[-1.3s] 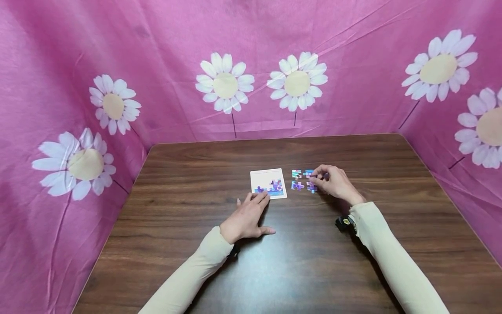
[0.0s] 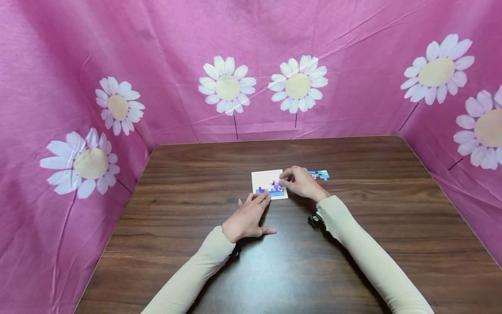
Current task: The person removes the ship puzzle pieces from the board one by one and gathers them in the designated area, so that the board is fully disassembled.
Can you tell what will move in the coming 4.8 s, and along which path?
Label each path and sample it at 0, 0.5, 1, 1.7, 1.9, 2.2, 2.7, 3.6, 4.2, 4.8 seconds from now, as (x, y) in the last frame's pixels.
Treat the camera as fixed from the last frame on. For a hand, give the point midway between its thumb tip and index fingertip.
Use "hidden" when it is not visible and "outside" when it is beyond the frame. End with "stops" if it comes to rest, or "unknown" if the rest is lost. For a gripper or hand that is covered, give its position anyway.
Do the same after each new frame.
purple edge puzzle piece: (278, 185) (277, 186) (275, 184) (276, 184) (276, 183) (279, 180) (303, 181) (326, 186) stops
right hand: (286, 181) (280, 183) (280, 185) (282, 183) (282, 181) (286, 180) (307, 180) (334, 185) (333, 186) (329, 176)

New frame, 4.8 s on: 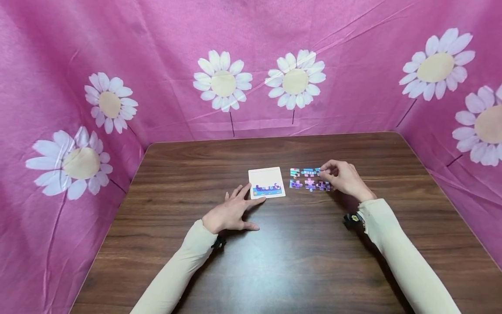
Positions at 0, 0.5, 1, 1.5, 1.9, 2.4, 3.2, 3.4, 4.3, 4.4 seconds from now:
blue corner puzzle piece: (256, 191) (256, 191) (256, 191) (256, 191) (258, 191) (258, 192) (258, 191) (260, 190) (293, 194) (293, 197)
right hand: (327, 174) (297, 172) (276, 178) (269, 184) (267, 188) (266, 190) (262, 189) (264, 186) (298, 191) (300, 194)

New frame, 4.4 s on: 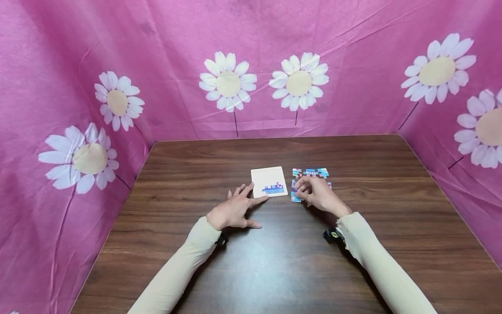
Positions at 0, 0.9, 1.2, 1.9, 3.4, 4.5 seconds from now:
blue edge puzzle piece: (269, 190) (269, 190) (269, 190) (269, 190) (268, 190) (303, 189)
right hand: (302, 194) (302, 192) (300, 183) (275, 180) (277, 187) (311, 188)

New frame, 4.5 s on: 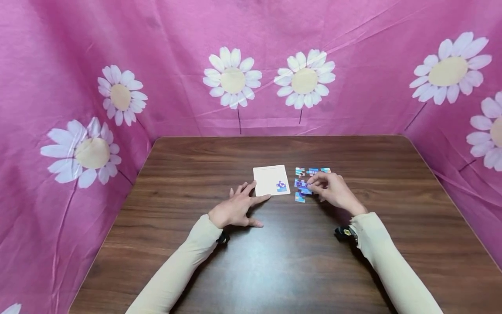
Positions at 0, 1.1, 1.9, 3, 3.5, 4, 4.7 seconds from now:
blue edge puzzle piece: (307, 189) (314, 199) stops
right hand: (315, 188) (323, 198) (313, 184) (286, 186) (280, 188) (278, 188) (287, 183)

